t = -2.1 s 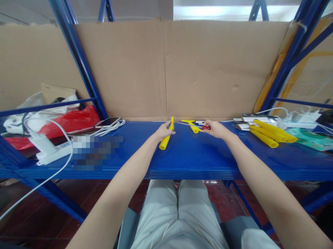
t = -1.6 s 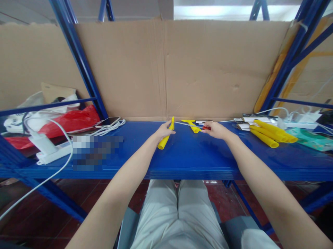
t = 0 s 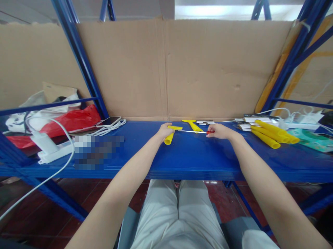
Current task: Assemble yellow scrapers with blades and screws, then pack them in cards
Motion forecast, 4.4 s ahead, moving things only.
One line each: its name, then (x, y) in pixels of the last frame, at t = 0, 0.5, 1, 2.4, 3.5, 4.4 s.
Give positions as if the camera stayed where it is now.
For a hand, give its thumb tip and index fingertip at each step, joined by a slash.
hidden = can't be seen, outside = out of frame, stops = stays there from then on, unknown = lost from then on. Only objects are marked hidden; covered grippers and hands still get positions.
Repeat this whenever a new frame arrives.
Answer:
red-handled screwdriver: (202, 132) (204, 134) (204, 134) (213, 134) stops
black and white packaging card: hidden hidden hidden hidden (208, 115) (197, 108)
left hand: (175, 132)/(172, 123) (174, 130)/(172, 123) (174, 124)/(179, 121) (161, 116)/(164, 114) (167, 121)/(169, 123) (176, 132)/(174, 131)
right hand: (207, 135)/(208, 134) (209, 137)/(209, 136) (208, 132)/(207, 131) (206, 123)/(212, 121) (214, 113)/(216, 111) (205, 108)/(209, 109)

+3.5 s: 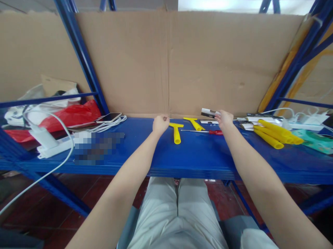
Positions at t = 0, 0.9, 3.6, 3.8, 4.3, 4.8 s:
yellow scraper: (176, 133) (172, 133) (184, 127) (187, 129) (192, 133) (193, 133)
black and white packaging card: (210, 113) (199, 106) (177, 120) (178, 119) (181, 119) (183, 121)
left hand: (169, 119)/(170, 121) (177, 130)/(175, 129) (171, 116)/(173, 117) (171, 115)/(174, 117) (176, 117)/(177, 118) (179, 117)/(180, 117)
right hand: (216, 111)/(219, 109) (207, 107)/(211, 107) (187, 116)/(187, 118) (188, 116)/(188, 118) (191, 117)/(191, 117) (192, 119)/(193, 118)

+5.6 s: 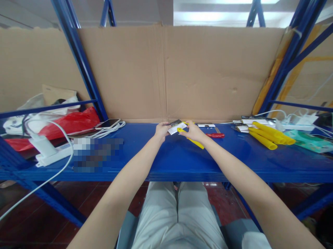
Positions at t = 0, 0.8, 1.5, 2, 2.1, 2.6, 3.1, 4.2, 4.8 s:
yellow scraper: (189, 137) (190, 139) (204, 133) (235, 136) (236, 137) hidden hidden hidden hidden
black and white packaging card: (176, 127) (175, 128) (196, 115) (225, 124) (225, 125) (225, 129) (237, 129) (238, 129) (233, 129)
left hand: (171, 126)/(170, 122) (170, 126)/(170, 122) (169, 124)/(169, 122) (170, 124)/(171, 123) (170, 124)/(171, 123) (170, 124)/(171, 123) (170, 124)/(171, 123) (171, 124)/(172, 123) (180, 131)/(181, 129)
right hand: (179, 133)/(183, 123) (180, 135)/(175, 134) (199, 125)/(195, 120) (230, 131)/(226, 128) (230, 132)/(226, 129) (230, 134)/(226, 130) (218, 130)/(217, 134) (217, 134)/(216, 139) (216, 132)/(215, 135)

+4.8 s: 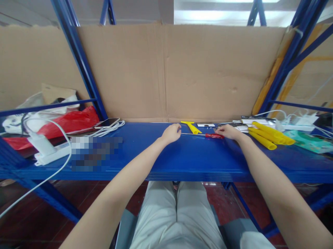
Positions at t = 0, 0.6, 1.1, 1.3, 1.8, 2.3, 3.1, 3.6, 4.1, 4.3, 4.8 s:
red-handled screwdriver: (202, 135) (203, 135) (209, 137) stops
yellow scraper: (192, 127) (191, 126) (183, 128) (176, 129) (174, 130) stops
metal scraper blade: (216, 130) (216, 130) (216, 130) (216, 130) (216, 130) hidden hidden (219, 128) (202, 127) (198, 130) (195, 134)
left hand: (179, 130)/(181, 128) (200, 135)/(201, 131) (183, 132)/(181, 134) (175, 129)/(172, 134) (170, 128)/(169, 134) (169, 128)/(168, 134) (169, 129)/(169, 133) stops
right hand: (216, 132)/(215, 135) (212, 134)/(211, 136) (221, 135)/(219, 137) (218, 132)/(219, 136) (214, 133)/(219, 135) (215, 133)/(214, 129) (217, 131)/(217, 128) (218, 127)/(220, 127) (203, 128)/(203, 128) (199, 131)/(200, 131) (198, 135)/(198, 136)

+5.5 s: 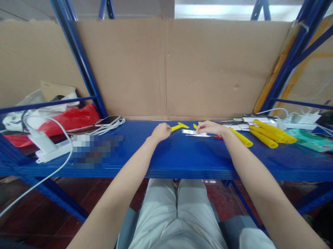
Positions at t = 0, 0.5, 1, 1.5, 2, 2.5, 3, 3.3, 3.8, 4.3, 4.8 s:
metal scraper blade: (194, 132) (193, 134) (186, 131) (184, 132) (184, 133) (184, 133) (185, 134) (184, 136) (186, 136) (185, 130) (185, 129)
left hand: (170, 129)/(171, 131) (169, 129)/(172, 131) (177, 131)/(178, 132) (176, 132)/(178, 134) (174, 131)/(175, 133) (173, 131)/(174, 133) (174, 131)/(175, 134) (175, 134)/(177, 137) (182, 136)/(183, 139) (182, 131)/(183, 134) (182, 131)/(184, 133)
right hand: (197, 133)/(197, 133) (197, 134)/(197, 133) (192, 133)/(192, 130) (190, 134)/(191, 131) (193, 137)/(192, 134) (193, 137)/(193, 134) (193, 137)/(193, 135) (192, 136)/(193, 133) (192, 133)/(193, 132) (191, 125)/(190, 124) (184, 132)/(183, 130)

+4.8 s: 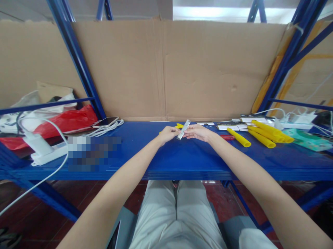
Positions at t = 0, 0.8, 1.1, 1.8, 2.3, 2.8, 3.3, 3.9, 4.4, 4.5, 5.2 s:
yellow scraper: (177, 127) (170, 130) (165, 132) (171, 133) (172, 133) stops
left hand: (181, 132)/(183, 134) (162, 135)/(164, 126) (161, 132)/(161, 124) (173, 133)/(181, 127) (175, 134)/(184, 131) (176, 135)/(186, 131) (175, 136)/(186, 132) (179, 135)/(187, 130) (178, 135)/(188, 129) (180, 137)/(190, 131) (180, 135)/(190, 132)
right hand: (182, 132)/(182, 131) (185, 133)/(185, 130) (186, 131)/(187, 128) (187, 132)/(187, 129) (186, 131)/(188, 130) (187, 132)/(188, 130) (185, 134)/(188, 133) (183, 134)/(188, 134) (186, 131)/(189, 131) (186, 128)/(190, 129) (184, 124)/(189, 128)

